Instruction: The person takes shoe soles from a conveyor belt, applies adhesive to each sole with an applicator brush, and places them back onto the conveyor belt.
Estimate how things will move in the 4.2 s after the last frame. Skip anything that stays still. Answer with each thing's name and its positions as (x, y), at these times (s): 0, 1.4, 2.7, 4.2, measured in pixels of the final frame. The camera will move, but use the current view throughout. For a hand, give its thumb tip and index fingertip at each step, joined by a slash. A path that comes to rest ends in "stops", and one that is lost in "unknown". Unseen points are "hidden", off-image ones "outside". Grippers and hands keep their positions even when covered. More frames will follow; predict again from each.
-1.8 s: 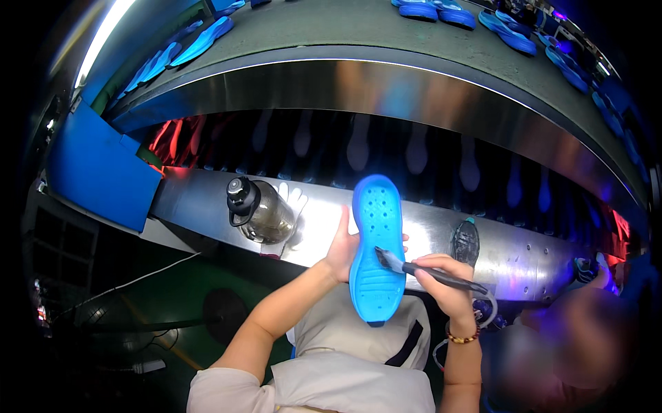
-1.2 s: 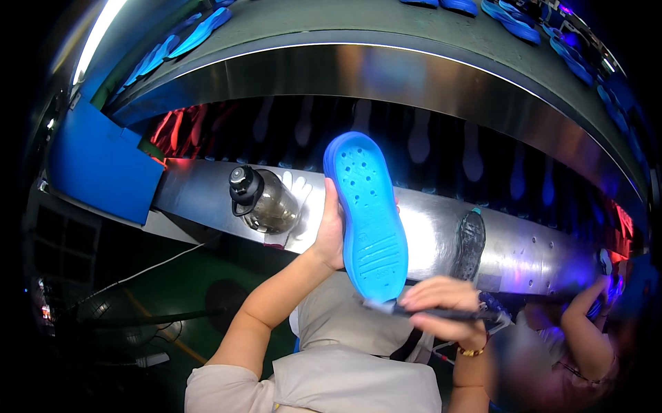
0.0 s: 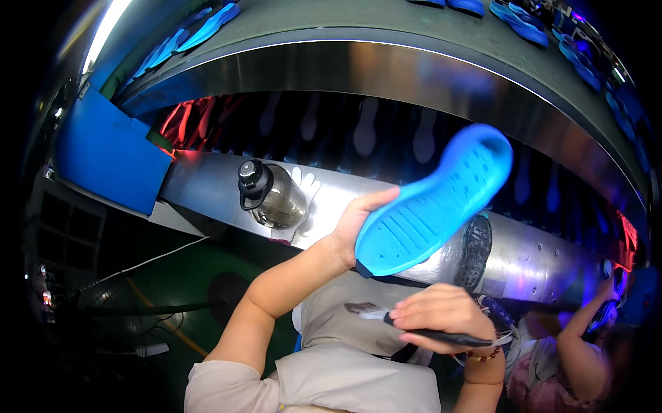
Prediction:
blue shoe sole: (434, 204) (423, 213) (262, 3) (262, 3)
blue shoe sole: (427, 2) (427, 2) (413, 6) (419, 261)
black adhesive applicator brush with hose: (419, 326) (462, 274) (483, 237) (451, 276)
left hand: (395, 188)/(432, 202) (389, 204)/(410, 204) (427, 23)/(400, 2) (380, 218)/(435, 231)
right hand: (410, 328)/(412, 315) (465, 270)/(466, 258) (493, 256)/(489, 244) (441, 278)/(440, 262)

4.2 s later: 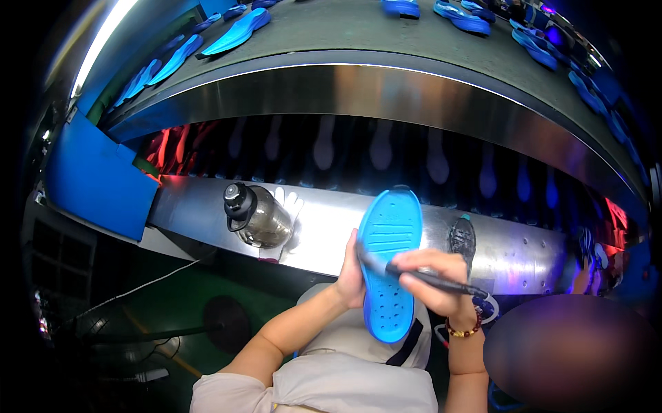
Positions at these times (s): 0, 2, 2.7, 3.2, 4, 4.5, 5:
blue shoe sole: (390, 264) (403, 273) (377, 238) (380, 244) (368, 216) (407, 199) (424, 223)
black adhesive applicator brush with hose: (419, 275) (450, 316) (441, 290) (432, 277) (425, 313) (432, 295) (433, 318)
left hand: (350, 228)/(405, 235) (391, 257)/(393, 274) (339, 200)/(387, 213) (341, 207)/(394, 211) (323, 178)/(385, 182) (362, 212)/(397, 200) (381, 204)/(414, 211)
right hand: (410, 277)/(406, 262) (437, 319)/(429, 311) (433, 297)/(432, 282) (420, 294)/(417, 283) (420, 318)/(416, 304) (421, 308)/(421, 292) (415, 327)/(408, 315)

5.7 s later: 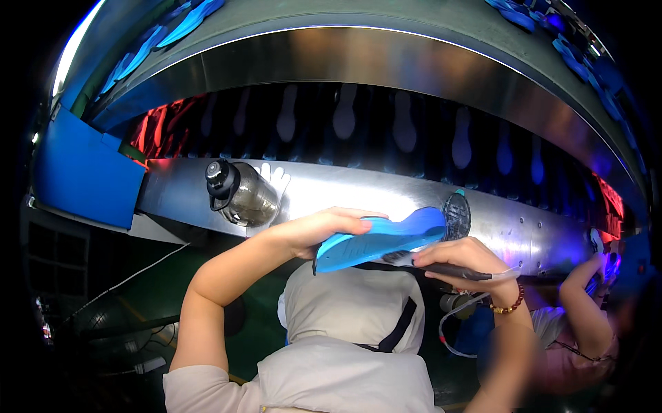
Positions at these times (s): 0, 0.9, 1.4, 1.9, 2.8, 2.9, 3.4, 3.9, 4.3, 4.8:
blue shoe sole: (381, 240) (383, 200) (372, 196) (228, 1) stops
blue shoe sole: outside outside outside outside outside outside (421, 1) (394, 237) (393, 223) (395, 228)
black adhesive applicator brush with hose: (437, 266) (443, 192) (414, 260) (444, 226) (447, 235) (451, 235) (493, 233) (447, 218) (406, 222) (432, 226)
left hand: (372, 226)/(387, 223) (368, 194)/(382, 189) (331, 188)/(358, 181) (230, 2)/outside outside outside (271, 65)/(289, 45) (363, 197)/(413, 208) (355, 194)/(398, 196) (352, 188)/(408, 198)
right hand: (430, 275)/(424, 265) (436, 177)/(429, 184) (428, 243)/(406, 243) (476, 222)/(446, 219) (469, 231)/(443, 225) (473, 230)/(445, 223) (487, 233)/(492, 219) (446, 221)/(445, 208) (399, 218)/(400, 206) (419, 230)/(416, 216)

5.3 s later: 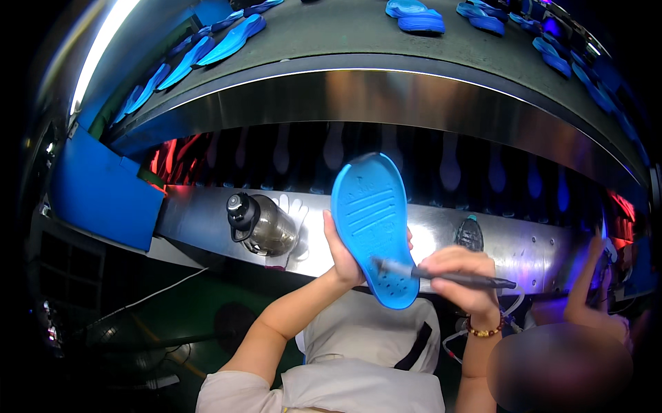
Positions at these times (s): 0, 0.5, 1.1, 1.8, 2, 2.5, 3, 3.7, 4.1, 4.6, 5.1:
blue shoe sole: (374, 229) (356, 206) (437, 222) (400, 262) (398, 251) (388, 242) (368, 232) (398, 205) (415, 190) (420, 273) (403, 271)
black adhesive applicator brush with hose: (440, 276) (440, 299) (445, 286) (455, 299) (456, 273) (433, 263) (416, 317) (421, 303) (431, 290) (440, 325) (454, 294)
left hand: (318, 210)/(398, 211) (292, 193)/(378, 183) (383, 230)/(416, 227) (375, 240)/(394, 247) (355, 229)/(382, 238) (352, 211)/(405, 215) (328, 202)/(391, 205) (347, 220)/(390, 209) (355, 208)/(397, 199) (405, 248)/(419, 260) (392, 256)/(400, 263)
right hand: (425, 299)/(422, 284) (431, 307)/(428, 292) (427, 303)/(424, 287) (446, 304)/(440, 294) (450, 285)/(446, 273) (418, 269)/(419, 258) (413, 311)/(410, 300) (415, 303)/(414, 291) (420, 306)/(417, 291) (427, 326)/(418, 319) (447, 306)/(441, 295)

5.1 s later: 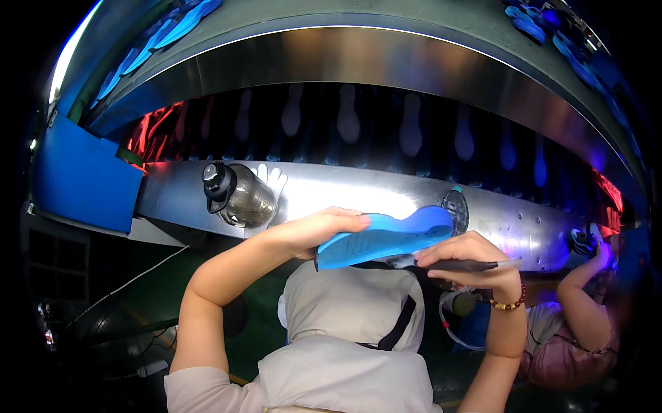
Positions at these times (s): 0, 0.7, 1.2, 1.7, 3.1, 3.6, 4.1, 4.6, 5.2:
blue shoe sole: (385, 239) (382, 134) outside stops
blue shoe sole: outside outside outside (326, 10) (395, 228) (384, 213) (369, 187) (395, 167) (414, 233)
black adhesive applicator brush with hose: (440, 263) (453, 255) (475, 241) (476, 232) (438, 233) (452, 263) (440, 299) (435, 255) (454, 290)
left hand: (373, 221)/(382, 230) (297, 138)/(345, 135) outside (298, 16)/(290, 9) (347, 196)/(413, 208) (325, 194)/(411, 200) (301, 171)/(394, 170) (334, 182)/(398, 176) (381, 214)/(401, 226)
right hand: (433, 276)/(426, 264) (451, 260)/(446, 245) (479, 239)/(473, 226) (475, 237)/(477, 223) (424, 237)/(422, 220) (438, 280)/(435, 267) (434, 298)/(432, 285) (432, 265)/(429, 251) (431, 301)/(424, 288)

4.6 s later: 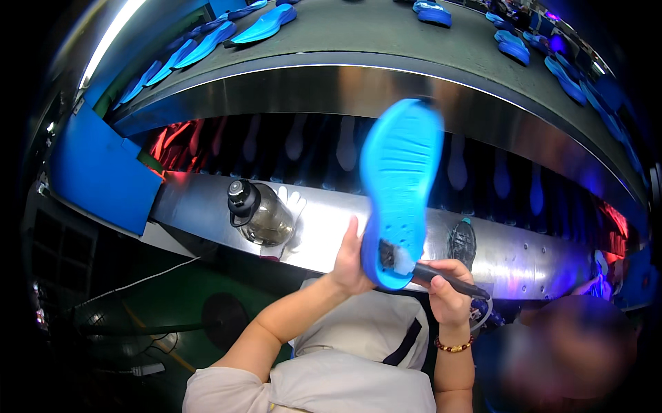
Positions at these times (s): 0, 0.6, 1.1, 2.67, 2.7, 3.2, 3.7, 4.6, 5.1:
blue shoe sole: (399, 194) (415, 256) (391, 256) (371, 205) (377, 202) (412, 194) (424, 234) (413, 247) (418, 200)
black adhesive applicator brush with hose: (432, 275) (448, 306) (442, 309) (438, 289) (438, 288) (427, 294) (436, 301) (446, 283) (455, 294)
left hand: (345, 206)/(403, 203) (385, 236)/(403, 249) (359, 229)/(381, 241) (318, 161)/(393, 169) (326, 166)/(393, 170) (365, 202)/(402, 184) (393, 214)/(422, 226) (398, 227)/(418, 232) (369, 182)/(404, 173)
right hand: (428, 284)/(427, 271) (427, 316)/(420, 304) (435, 313)/(431, 298) (435, 297)/(434, 283) (436, 295)/(436, 281) (424, 307)/(424, 290) (423, 318)/(420, 305) (445, 290)/(438, 272) (459, 297)/(452, 281)

